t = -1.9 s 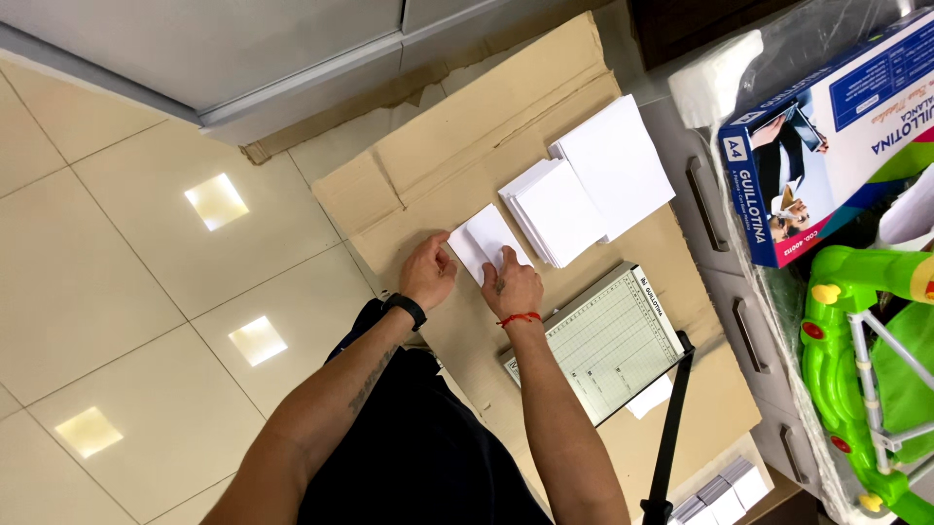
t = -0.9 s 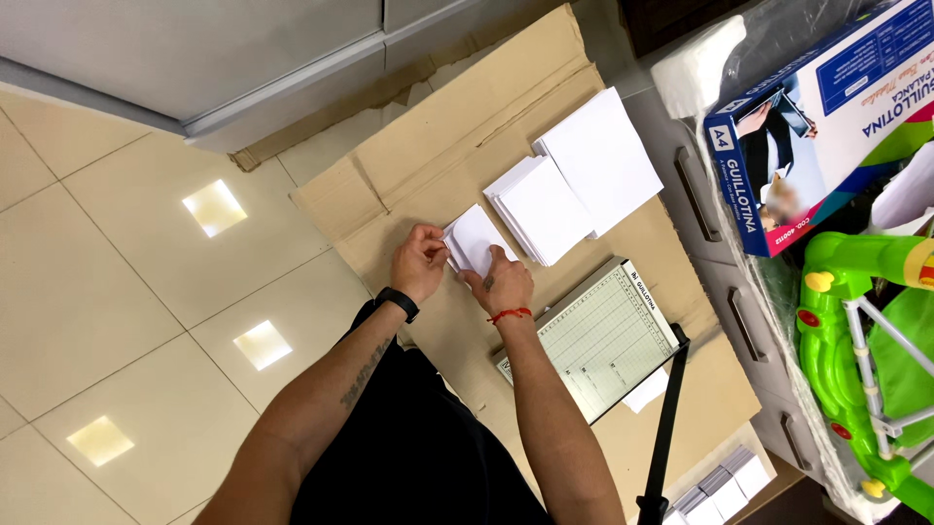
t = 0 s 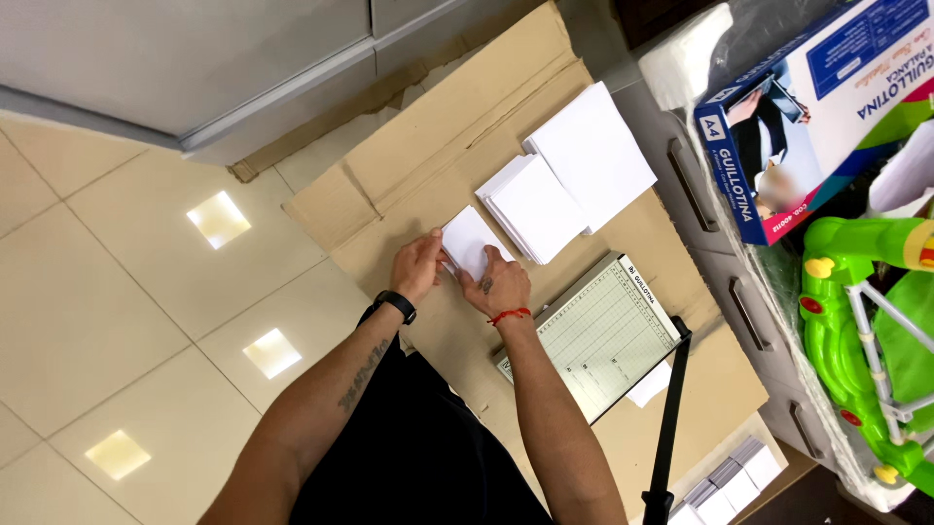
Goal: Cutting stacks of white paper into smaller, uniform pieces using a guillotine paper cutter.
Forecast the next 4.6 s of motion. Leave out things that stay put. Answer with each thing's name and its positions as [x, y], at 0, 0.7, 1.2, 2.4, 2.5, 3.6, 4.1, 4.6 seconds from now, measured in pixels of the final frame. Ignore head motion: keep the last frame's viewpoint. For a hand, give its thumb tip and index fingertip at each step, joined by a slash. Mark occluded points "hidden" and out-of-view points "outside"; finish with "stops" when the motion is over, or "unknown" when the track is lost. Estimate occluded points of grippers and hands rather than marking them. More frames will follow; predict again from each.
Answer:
thin bunch of white paper sheets: [474, 244] [496, 297] [569, 372] [566, 372] [565, 377] [647, 383] [650, 378] [657, 380]
left hand: [440, 232]/[447, 245] [460, 286]/[462, 285] [548, 346]/[562, 342] [554, 343]/[551, 346] [556, 348]/[551, 351] [628, 379]/[637, 372] [636, 376]/[649, 367] [636, 374]/[648, 367]
right hand: [461, 273]/[483, 252] [513, 330]/[515, 326] [587, 404]/[593, 393] [585, 404]/[580, 399] [588, 406]/[582, 401] [640, 401]/[630, 408] [640, 394]/[634, 400] [651, 457]/[635, 445]

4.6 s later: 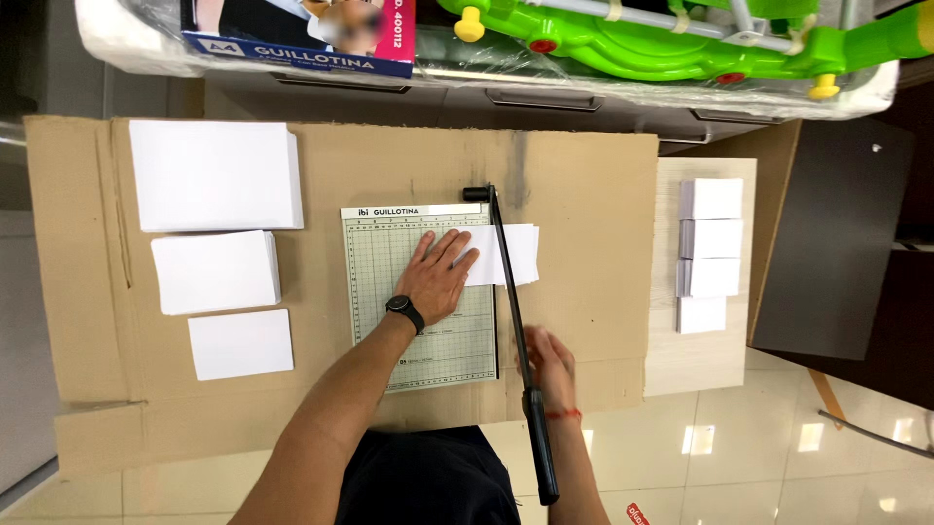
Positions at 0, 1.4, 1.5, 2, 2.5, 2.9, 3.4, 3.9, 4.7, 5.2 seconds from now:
black guillotine blade arm: [522, 350] [522, 350] [522, 350] [522, 350] [520, 360] [517, 331] stops
left hand: [468, 272]/[477, 252] [480, 278]/[480, 247] [481, 281]/[478, 250] [477, 292]/[477, 255] [481, 286]/[480, 251] [414, 362]/[418, 356] [285, 400]/[294, 394] [278, 416]/[289, 409] [254, 400]/[263, 390] [254, 398]/[263, 389]
right hand: [541, 328]/[524, 330] [543, 337]/[547, 372] [518, 305]/[520, 319] [522, 270]/[520, 269] [505, 385]/[512, 401] [461, 393]/[451, 402] [323, 376]/[322, 401] [259, 372]/[247, 337] [261, 373]/[242, 333] [274, 365]/[251, 325]

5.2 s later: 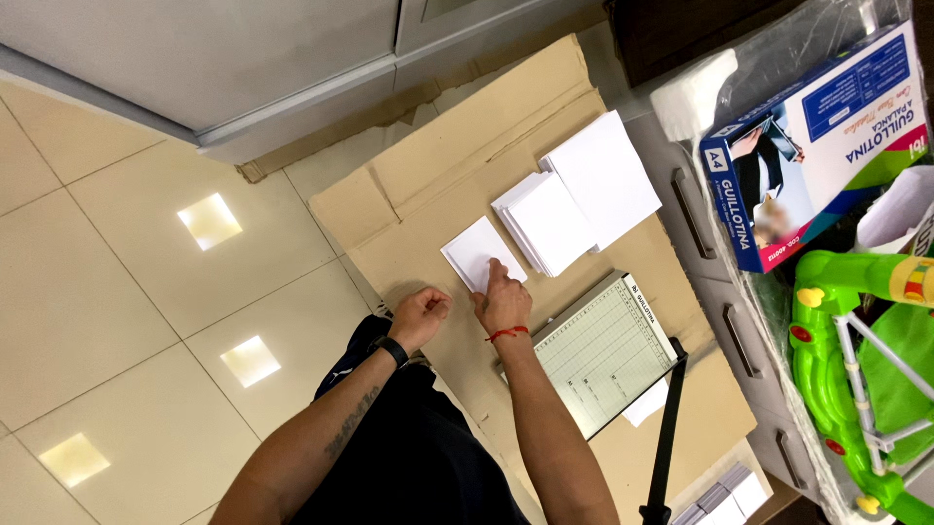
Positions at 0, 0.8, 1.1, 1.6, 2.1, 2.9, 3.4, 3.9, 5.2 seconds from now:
thin bunch of white paper sheets: [483, 257] [483, 256] [485, 257] [486, 258] [485, 258] [485, 256] [487, 257] [479, 270] [621, 407]
left hand: [447, 303]/[452, 303] [460, 283]/[461, 278] [463, 275]/[468, 275] [466, 276]/[469, 275] [463, 274]/[467, 273] [466, 273]/[467, 271] [466, 245]/[451, 246] [445, 259]/[445, 262] [604, 386]/[604, 376]
right hand: [473, 298]/[493, 263] [477, 298]/[495, 261] [476, 284]/[492, 262] [476, 282]/[495, 259] [476, 281]/[495, 260] [474, 279]/[495, 260] [471, 281]/[492, 262] [520, 313]/[524, 305] [620, 435]/[618, 435]

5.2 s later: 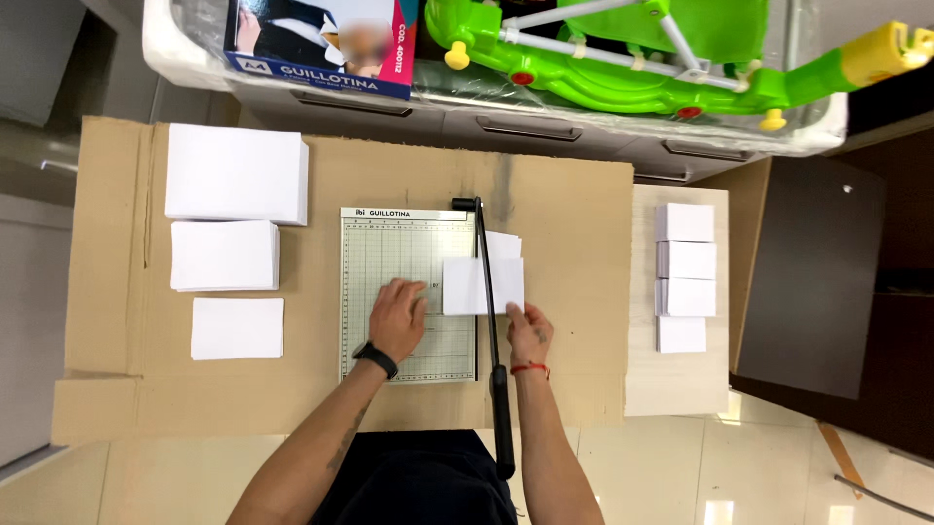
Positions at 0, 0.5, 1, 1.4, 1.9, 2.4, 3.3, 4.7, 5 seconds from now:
black guillotine blade arm: [495, 343] [495, 343] [495, 343] [496, 336] [494, 328] [498, 325] [491, 318] [506, 338] [506, 338]
thin bunch of white paper sheets: [483, 286] [482, 264] [482, 260] [483, 259] [486, 259] [485, 259] [489, 259] hidden hidden
stack of small cut paper pieces: [502, 248] [502, 248] [502, 248] [502, 248] [502, 248] [502, 248] [502, 248] [520, 314] [545, 423]
left hand: [425, 298]/[425, 287] [462, 276]/[468, 256] [463, 273]/[471, 253] [463, 276]/[472, 250] [470, 276]/[476, 250] [474, 277]/[476, 251] [477, 279]/[476, 253] [528, 327]/[536, 287] [535, 423]/[551, 395]
right hand: [507, 306]/[508, 307] [504, 282]/[506, 282] [526, 323]/[515, 328] [507, 400]/[486, 416] [496, 406]/[487, 423] [502, 400]/[498, 432] [489, 393]/[482, 418] [539, 421]/[535, 439] [539, 433]/[536, 430]

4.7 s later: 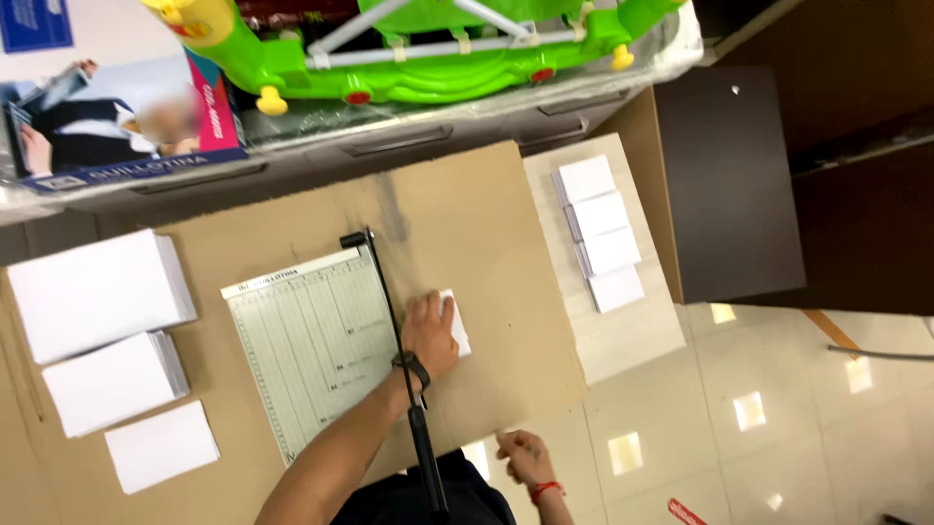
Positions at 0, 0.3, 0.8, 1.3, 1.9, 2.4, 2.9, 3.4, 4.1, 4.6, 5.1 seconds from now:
stack of small cut paper pieces: [445, 327] [506, 425] [375, 418] [325, 400] [311, 399] [320, 403] [316, 406] [314, 406] [490, 429] [593, 333] [598, 292]
left hand: [453, 339]/[447, 299] [490, 431]/[498, 398] [361, 424]/[367, 415] [306, 405]/[317, 394] [301, 395]/[312, 381] [310, 406]/[324, 384] [309, 406]/[324, 394] [311, 409]/[324, 396] [475, 446]/[489, 420] [585, 334]/[569, 330] [591, 294]/[579, 301]
right hand: [496, 426]/[497, 444] [502, 436]/[501, 432] [399, 418]/[396, 418] [348, 392]/[340, 388] [342, 384]/[332, 377] [337, 395]/[323, 390] [335, 395]/[317, 397] [334, 401]/[316, 403] [511, 405]/[499, 406] [608, 325]/[608, 314] [608, 284]/[611, 273]

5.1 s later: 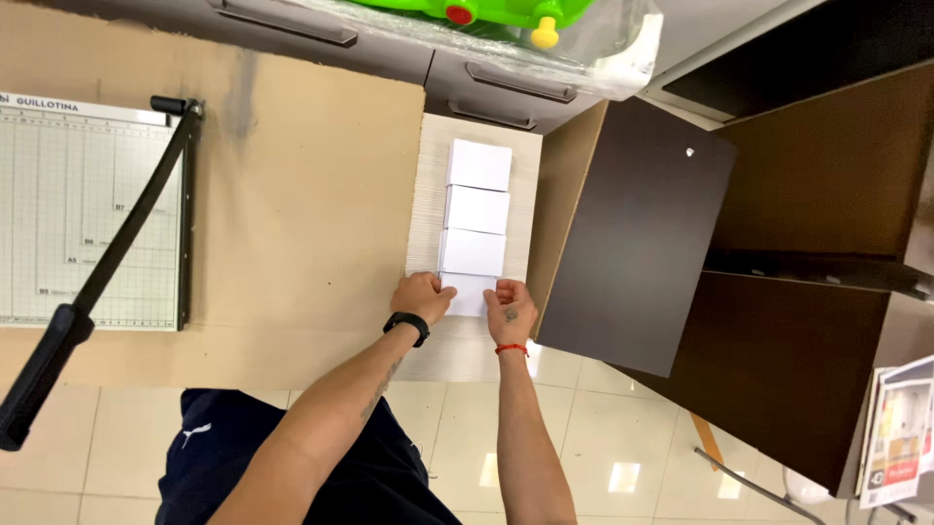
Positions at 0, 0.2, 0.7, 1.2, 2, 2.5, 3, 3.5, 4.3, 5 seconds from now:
left hand: [456, 292]/[445, 295] [457, 290]/[442, 293] [386, 351]/[379, 357] [190, 361]/[191, 364] outside outside outside outside outside outside
right hand: [485, 293]/[494, 283] [488, 289]/[501, 290] [446, 364]/[463, 384] [227, 389]/[238, 398] outside outside outside outside outside outside

